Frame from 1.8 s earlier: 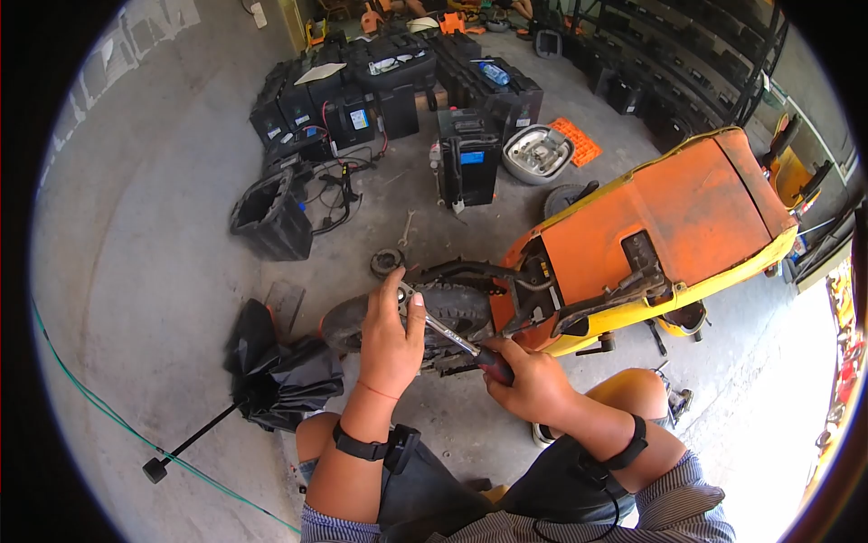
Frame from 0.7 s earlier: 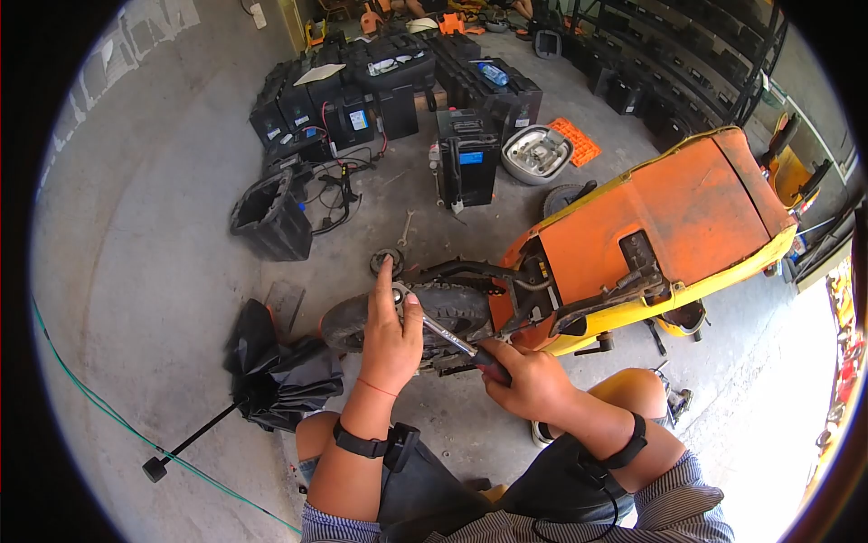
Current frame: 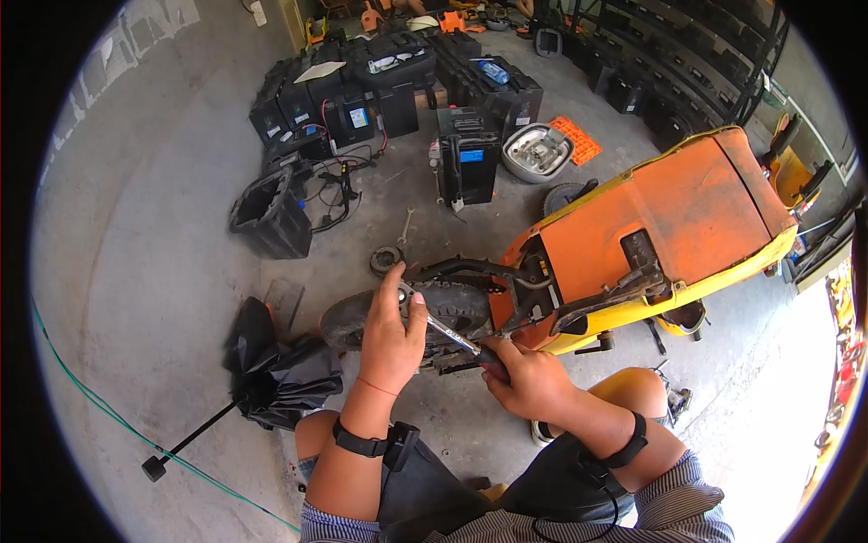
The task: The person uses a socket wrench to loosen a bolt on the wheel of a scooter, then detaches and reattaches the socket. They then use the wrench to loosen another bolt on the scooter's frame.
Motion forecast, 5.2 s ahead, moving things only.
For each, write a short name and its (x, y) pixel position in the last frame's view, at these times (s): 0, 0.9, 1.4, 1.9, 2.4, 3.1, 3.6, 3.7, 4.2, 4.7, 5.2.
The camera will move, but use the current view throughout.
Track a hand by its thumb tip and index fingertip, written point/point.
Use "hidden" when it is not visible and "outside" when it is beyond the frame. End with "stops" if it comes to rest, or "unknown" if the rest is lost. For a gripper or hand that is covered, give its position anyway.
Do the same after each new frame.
chrome ratchet wrench with red handle and socket extension: (454, 337) (456, 340) (462, 319) (454, 335) (464, 342) (489, 357) (442, 350) (446, 349) (475, 355) (489, 379) (458, 348)
left hand: (418, 295)/(400, 265) (422, 299)/(404, 269) (401, 311)/(396, 270) (416, 306)/(403, 288) (424, 332)/(420, 320) (451, 384)/(452, 366) (391, 314)/(381, 316) (397, 316)/(387, 316) (440, 349)/(443, 330) (456, 429)/(456, 420) (418, 344)/(415, 338)
right hand: (493, 377)/(492, 342) (491, 382)/(490, 348) (495, 367)/(500, 347) (491, 384)/(494, 367) (503, 373)/(503, 352) (528, 351)/(519, 337) (473, 401)/(474, 384) (480, 397)/(480, 378) (511, 374)/(506, 354) (520, 364)/(512, 351) (499, 372)/(496, 353)

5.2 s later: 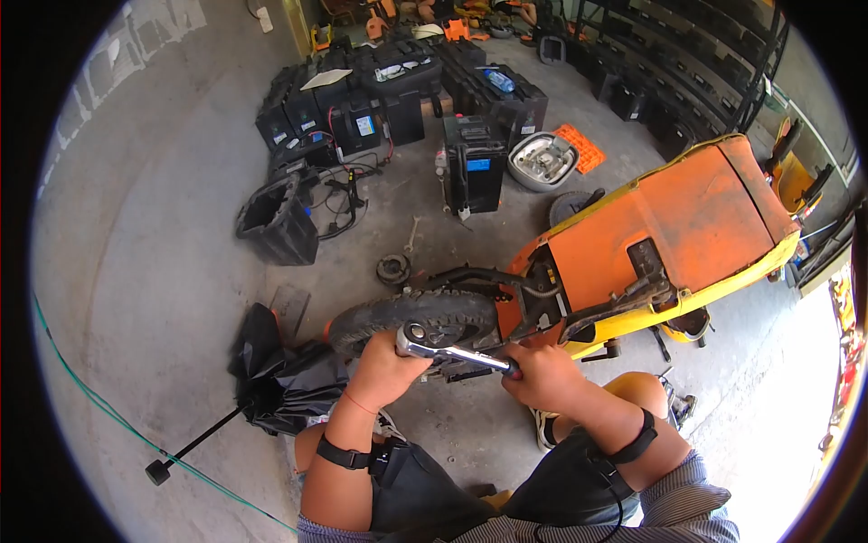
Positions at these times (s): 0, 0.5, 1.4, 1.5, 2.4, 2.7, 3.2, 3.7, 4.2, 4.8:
chrome ratchet wrench with red handle and socket extension: (468, 356) (459, 358) (488, 371) (493, 375) (431, 379) (442, 401) (455, 379) (477, 388) (494, 391) (457, 373)
left hand: (429, 352)/(426, 346) (418, 329)/(405, 326) (454, 400)/(453, 392) (464, 418)/(455, 411) (405, 364)/(400, 349) (410, 359)/(407, 356) (422, 337)/(413, 331) (436, 410)/(439, 395) (455, 455)/(458, 437) (412, 351)/(405, 343)
right hand: (509, 380)/(505, 361) (473, 411)/(491, 414) (522, 377)/(515, 361) (525, 375)/(518, 361) (463, 421)/(463, 406) (432, 458)/(434, 464) (470, 438)/(469, 421) (503, 399)/(493, 379) (514, 365)/(501, 356) (473, 416)/(467, 409)

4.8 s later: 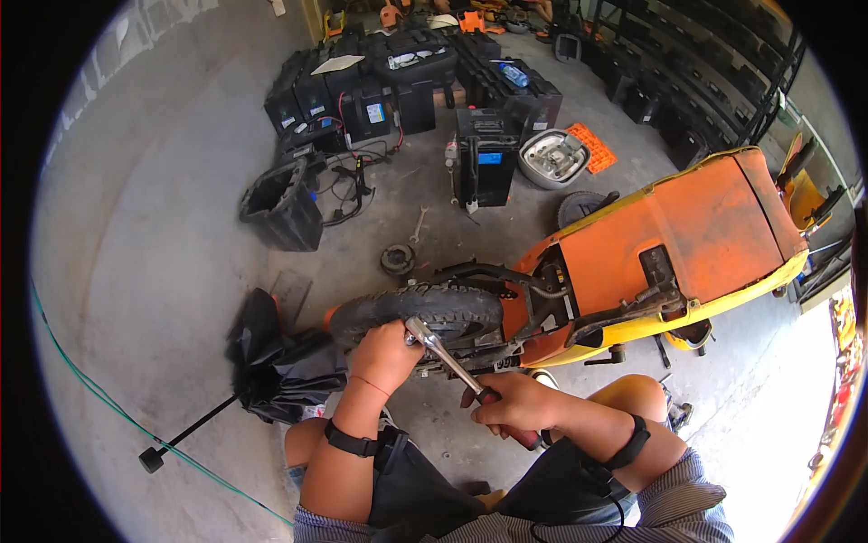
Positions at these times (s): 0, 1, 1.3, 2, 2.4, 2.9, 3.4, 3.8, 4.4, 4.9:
chrome ratchet wrench with red handle and socket extension: (461, 372) (474, 378) (464, 377) (503, 385) (512, 375) (467, 383) (473, 390) (494, 394) (488, 361) (432, 335)
left hand: (416, 347)/(409, 339) (412, 327)/(408, 324) (412, 334)/(410, 328) (459, 448)/(457, 445) (460, 426)/(462, 422) (441, 383)/(438, 378) (444, 400)/(449, 397) (451, 444)/(451, 453) (431, 377)/(430, 373) (358, 348)/(368, 349)
right hand: (477, 417)/(470, 409) (478, 429)/(470, 418) (483, 427)/(481, 407) (513, 355)/(503, 341) (495, 352)/(541, 308) (460, 422)/(476, 353) (481, 424)/(479, 388) (505, 383)/(504, 367) (496, 413)/(475, 422) (493, 402)/(486, 354)

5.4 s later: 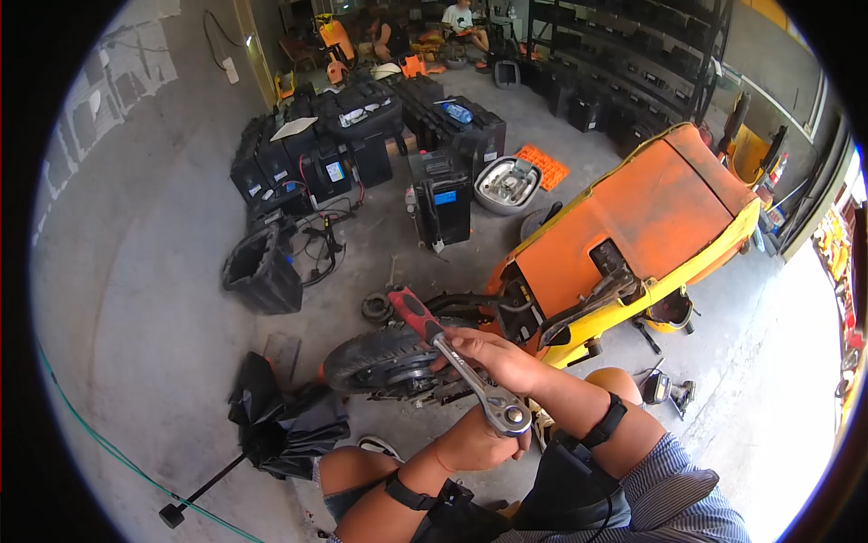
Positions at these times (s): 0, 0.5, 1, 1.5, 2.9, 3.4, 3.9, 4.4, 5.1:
chrome ratchet wrench with red handle and socket extension: (460, 364) (420, 331) (470, 349) (449, 334) (571, 125) (556, 93) (483, 78) (495, 143) (426, 358)
left hand: (516, 439)/(518, 446) (482, 355)/(480, 313) (483, 373)/(471, 360) (387, 382)/(371, 362) (383, 379)/(384, 361) (372, 380)/(372, 365) (373, 378)/(374, 360) (379, 368)/(380, 351) (435, 362)/(423, 352)
right hand: (458, 341)/(434, 334) (471, 390)/(463, 344) (483, 348)/(483, 334) (467, 307)/(470, 317) (486, 143)/(487, 160) (488, 127)/(487, 139) (472, 133)/(471, 152) (460, 148)/(463, 167) (441, 357)/(438, 352)

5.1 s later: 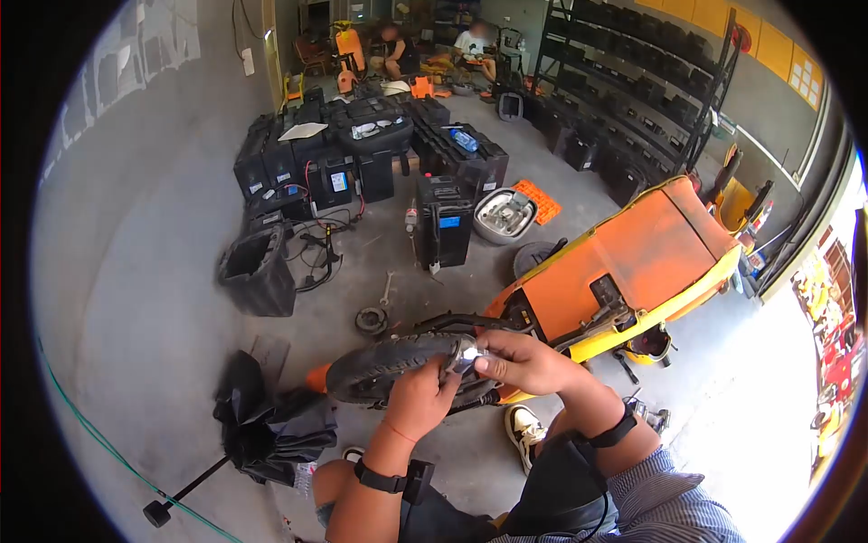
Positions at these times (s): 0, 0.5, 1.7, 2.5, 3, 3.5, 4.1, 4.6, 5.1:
chrome ratchet wrench with red handle and socket extension: (456, 367) (465, 362) (481, 349) (465, 344) (491, 356) (507, 354) (546, 369) (550, 376) (566, 354)
left hand: (461, 372)/(448, 362) (469, 376)/(451, 379) (478, 361)/(482, 329) (467, 356)/(469, 323) (490, 370)/(498, 338) (503, 367)/(510, 340) (552, 379)/(563, 350) (548, 386)/(556, 361) (565, 365)/(572, 335)
right hand: (478, 364)/(470, 361) (483, 366)/(480, 358) (493, 354)/(490, 317) (488, 352)/(486, 338) (503, 367)/(499, 353) (512, 363)/(512, 331) (549, 377)/(538, 335) (554, 385)/(546, 338) (570, 362)/(568, 309)

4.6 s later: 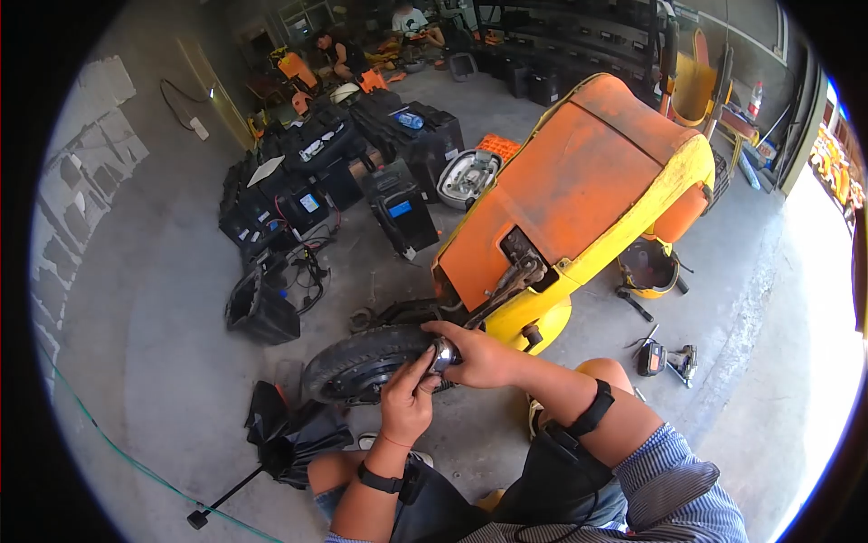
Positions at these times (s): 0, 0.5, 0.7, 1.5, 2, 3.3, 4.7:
chrome ratchet wrench with red handle and socket extension: (435, 364) (438, 340) (446, 332) (447, 328) (446, 340) (422, 327) (433, 269)
left hand: (437, 374)/(433, 348) (441, 352)/(434, 320) (449, 347)/(444, 315) (451, 340)/(445, 307) (448, 347)/(443, 311) (426, 341)/(403, 299) (429, 316)/(419, 323)
right hand: (446, 371)/(428, 324) (448, 347)/(437, 289) (457, 342)/(451, 292) (466, 337)/(464, 296) (457, 343)/(468, 333) (446, 323)/(450, 312) (437, 321)/(431, 296)

